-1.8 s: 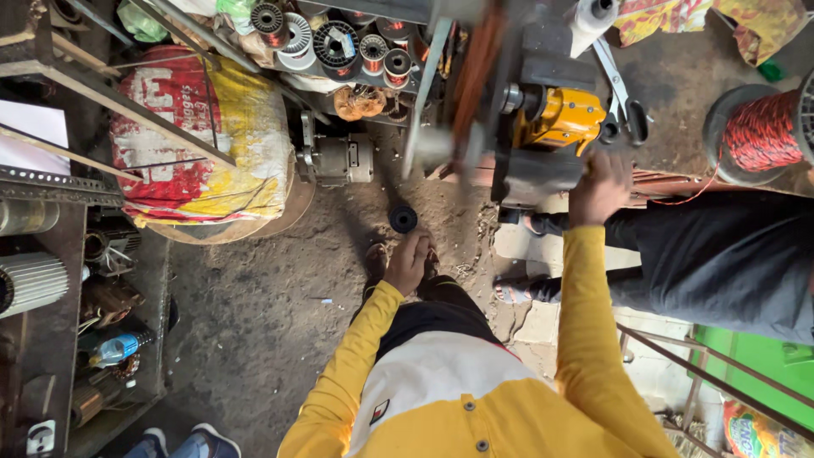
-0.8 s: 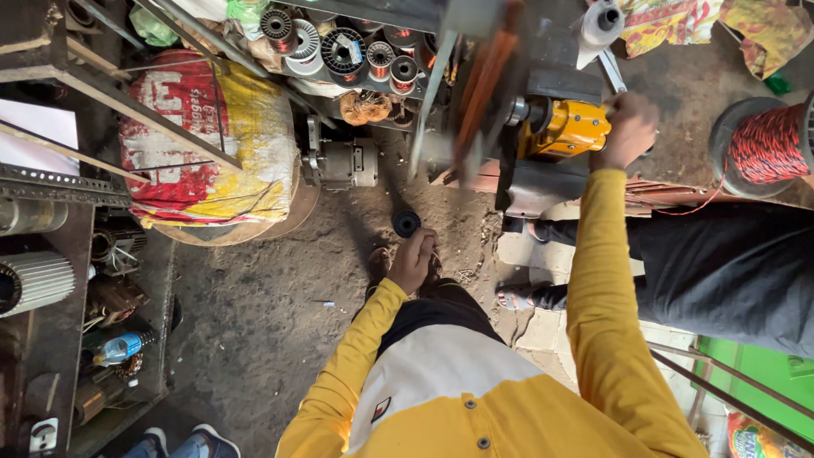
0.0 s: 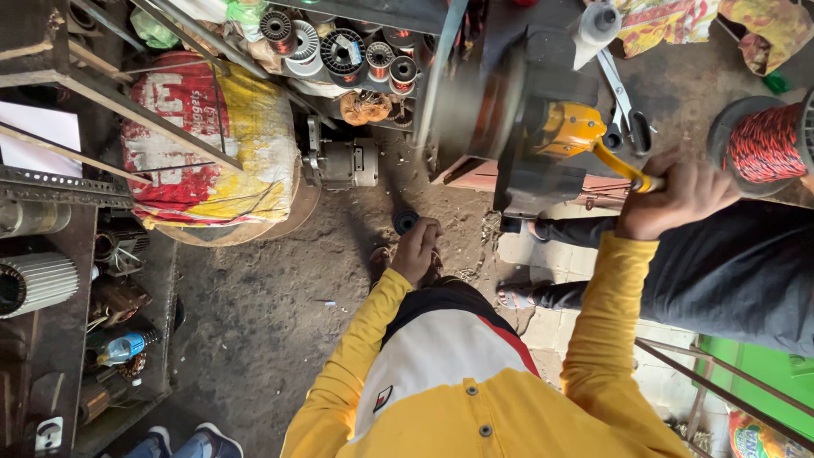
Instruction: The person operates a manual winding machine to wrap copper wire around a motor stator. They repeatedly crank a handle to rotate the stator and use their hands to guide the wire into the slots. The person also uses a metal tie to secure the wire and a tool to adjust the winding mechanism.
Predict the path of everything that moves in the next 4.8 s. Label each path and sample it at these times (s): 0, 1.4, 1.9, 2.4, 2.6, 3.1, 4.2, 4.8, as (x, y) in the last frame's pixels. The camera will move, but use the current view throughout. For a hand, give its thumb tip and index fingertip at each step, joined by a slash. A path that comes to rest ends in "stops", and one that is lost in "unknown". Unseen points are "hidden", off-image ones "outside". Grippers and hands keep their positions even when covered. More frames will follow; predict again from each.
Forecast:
yellow crank handle: (623, 168) hidden (581, 156) (579, 167) stops
winding former with copper coil: (477, 104) (473, 107) (469, 96) (476, 99) (476, 99) (471, 121) (469, 115) (462, 110)
left hand: (435, 228)/(438, 228) (433, 226)/(438, 222) (431, 225)/(435, 225) (422, 257)/(430, 249) (423, 266)/(427, 268) (396, 113)/(413, 96) (444, 180)/(436, 174) (442, 188)/(435, 180)
right hand: (678, 157)/(666, 186) (590, 134)/(599, 138) (591, 157)/(592, 160) (491, 236)/(490, 228) (442, 234)/(446, 209) (435, 244)/(431, 237) (599, 240)/(603, 230) (599, 76)/(608, 58)

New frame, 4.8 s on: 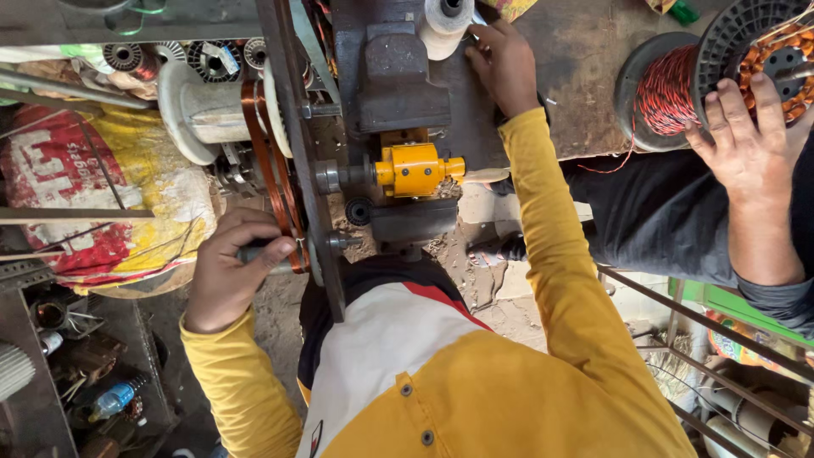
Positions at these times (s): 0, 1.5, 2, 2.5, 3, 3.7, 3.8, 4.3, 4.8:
winding former with copper coil: (273, 172) (240, 218) (240, 218) (273, 214) (277, 211) (264, 222) (264, 209) stops
short silver tie wire: hidden hidden (290, 313) (340, 254) (312, 241) (314, 241) (324, 234) (305, 239) (306, 231)
left hand: (293, 248)/(287, 239) (324, 301)/(321, 282) (322, 315)/(322, 299) (326, 256)/(307, 214) (321, 261)/(305, 218) (296, 244)/(297, 222) (308, 240)/(314, 219) (279, 256)/(281, 243) (308, 250)/(303, 232)
right hand: (469, 51)/(472, 30) (386, 293)/(383, 254) (341, 319)/(327, 296) (363, 260)/(361, 256) (338, 242)/(331, 238) (332, 243)/(330, 237) (334, 243)/(331, 237) (328, 244)/(322, 234) (320, 245)/(317, 238)

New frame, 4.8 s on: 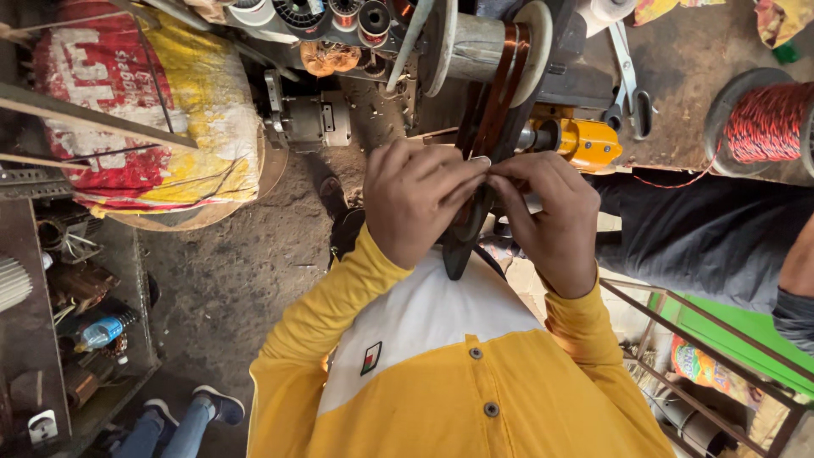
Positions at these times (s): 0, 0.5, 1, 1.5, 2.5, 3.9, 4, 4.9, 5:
black-handled scissors: (628, 84) (628, 84) (628, 84) (628, 84) (628, 84) (504, 288) (479, 288) (618, 241) (660, 219)
short silver tie wire: (485, 160) (479, 167) (488, 166) (490, 154) hidden (463, 169) (461, 172) (478, 158) (478, 158)
left hand: (475, 182)/(481, 160) (457, 174)/(452, 159) (467, 174)/(471, 165) (483, 177)/(483, 156) (470, 187)/(483, 156) (439, 187)/(432, 183) (440, 190)/(431, 185) (562, 216)/(579, 200) (647, 191)/(672, 165)
right hand: (495, 178)/(502, 169) (502, 168)/(507, 162) (514, 184)/(512, 171) (502, 171)/(507, 161) (501, 164)/(503, 149) (529, 353)/(478, 303) (509, 351)/(467, 320) (564, 308)/(558, 252) (606, 261)/(636, 213)

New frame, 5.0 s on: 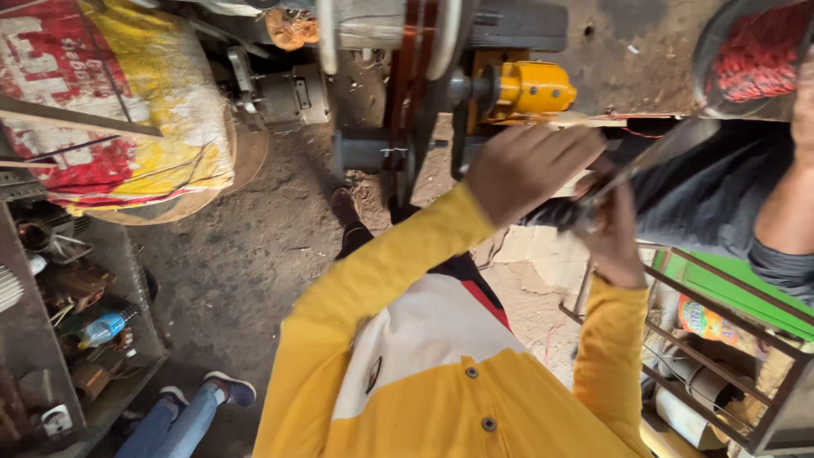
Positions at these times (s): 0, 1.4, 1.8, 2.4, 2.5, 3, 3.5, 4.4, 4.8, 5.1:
yellow crank handle: hidden hidden (525, 129) (525, 129) (525, 129) (525, 129) (525, 129) (525, 129) (525, 129) (521, 93)
winding former with copper coil: (407, 89) (398, 28) (375, 3) (369, 21) (364, 26) (392, 22) (401, 32) (380, 62) (378, 26) (385, 16)
black-handled scissors: (613, 182) hidden hidden hidden hidden hidden (590, 51) stops
left hand: (581, 158)/(602, 129) (424, 101)/(356, 60) (411, 64)/(337, 53) (436, 86)/(372, 49) (436, 89)/(381, 57) (418, 109)/(351, 72) (307, 140)/(311, 99) (359, 191)/(366, 182) (347, 135)/(362, 136) (349, 123)/(360, 128)
right hand: (562, 232)/(587, 179) outside outside (444, 56)/outside (442, 51)/outside (443, 19)/outside (393, 195)/(404, 141) (421, 209)/(405, 170) (521, 104)/(530, 67) (519, 93)/(532, 87)

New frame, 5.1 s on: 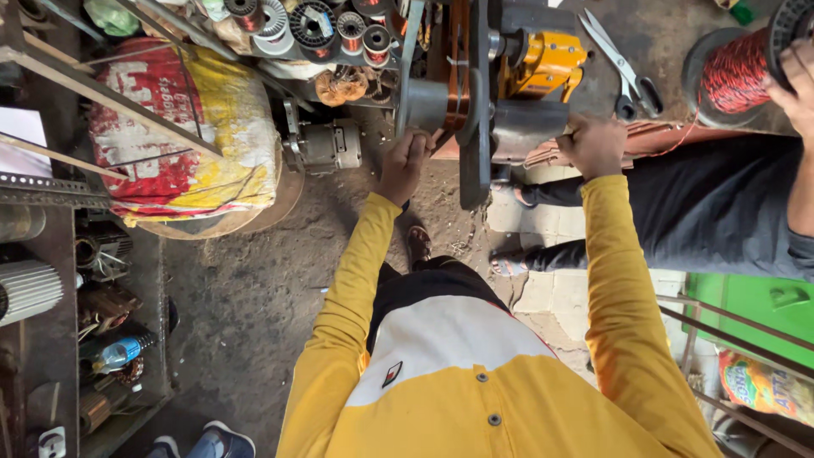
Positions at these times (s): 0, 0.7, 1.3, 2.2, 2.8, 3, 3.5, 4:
yellow crank handle: (568, 97) (568, 95) (585, 62) (576, 27) (556, 69) (570, 62) (596, 14) (561, 62)
winding former with copper coil: (458, 61) (458, 39) (450, 37) (461, 69) (455, 33) (465, 28) (466, 49) (463, 41)
left hand: (422, 137)/(429, 144) (419, 154)/(424, 159) (422, 155)/(425, 161) (423, 164)/(427, 166) stops
right hand: (559, 132)/(571, 127) (576, 132)/(577, 125) (638, 83)/(636, 97) (603, 31)/(597, 29) (573, 122)/(577, 127) (614, 109)/(611, 117) (640, 10)/(628, 6) (568, 100)/(569, 104)

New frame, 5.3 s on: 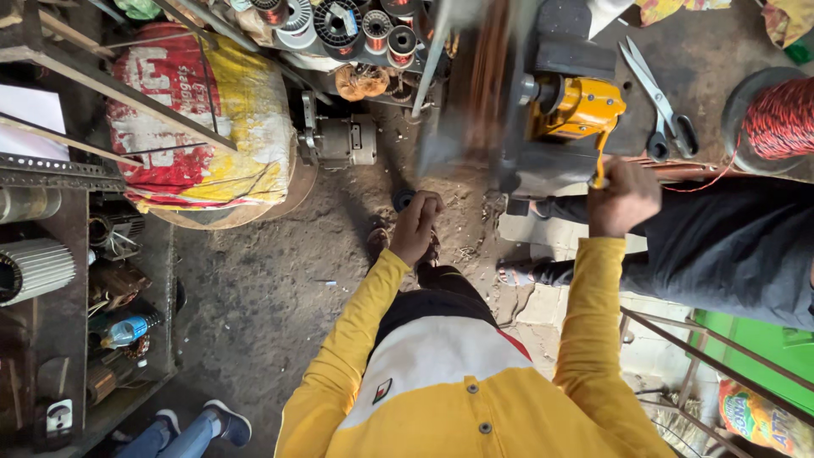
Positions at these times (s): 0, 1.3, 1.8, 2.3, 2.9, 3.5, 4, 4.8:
yellow crank handle: (600, 159) (621, 175) (655, 88) (606, 142) (666, 120) (613, 145) (648, 159) (616, 144)
winding former with copper coil: (483, 89) (500, 85) (489, 81) (484, 84) (491, 94) (492, 77) (491, 84) (489, 93)
right hand: (606, 165)/(607, 183) (636, 177)/(636, 192) (694, 51)/(696, 61) (610, 162)/(606, 167) (721, 82)/(714, 100) (602, 139)/(605, 146) (687, 147)/(683, 167) (615, 142)/(612, 142)

